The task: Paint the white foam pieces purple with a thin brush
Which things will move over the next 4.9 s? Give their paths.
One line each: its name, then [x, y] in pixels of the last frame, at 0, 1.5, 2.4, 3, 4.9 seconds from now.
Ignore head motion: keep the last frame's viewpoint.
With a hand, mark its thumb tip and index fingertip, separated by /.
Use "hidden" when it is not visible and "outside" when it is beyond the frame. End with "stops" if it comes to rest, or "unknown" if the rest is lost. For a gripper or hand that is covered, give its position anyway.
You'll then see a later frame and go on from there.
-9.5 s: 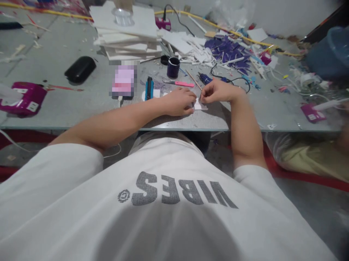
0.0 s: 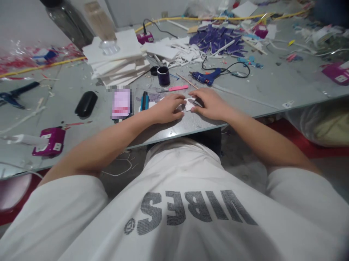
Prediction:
blue and black utility knife: [145, 102] [140, 103] stops
left hand: [181, 113]/[187, 106] [180, 114]/[181, 103] [175, 107]/[178, 107] [175, 106]/[177, 107] [179, 131]/[187, 113]

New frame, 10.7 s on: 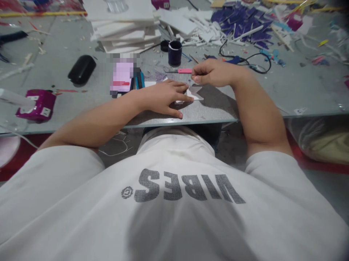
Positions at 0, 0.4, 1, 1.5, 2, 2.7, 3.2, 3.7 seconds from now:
right hand: [186, 84]/[199, 83] [187, 86]/[197, 84] [198, 82]/[199, 83] [197, 84]/[196, 84] [198, 72]/[205, 76] [194, 85]/[196, 85] [194, 90]/[197, 92] [190, 93]/[196, 93]

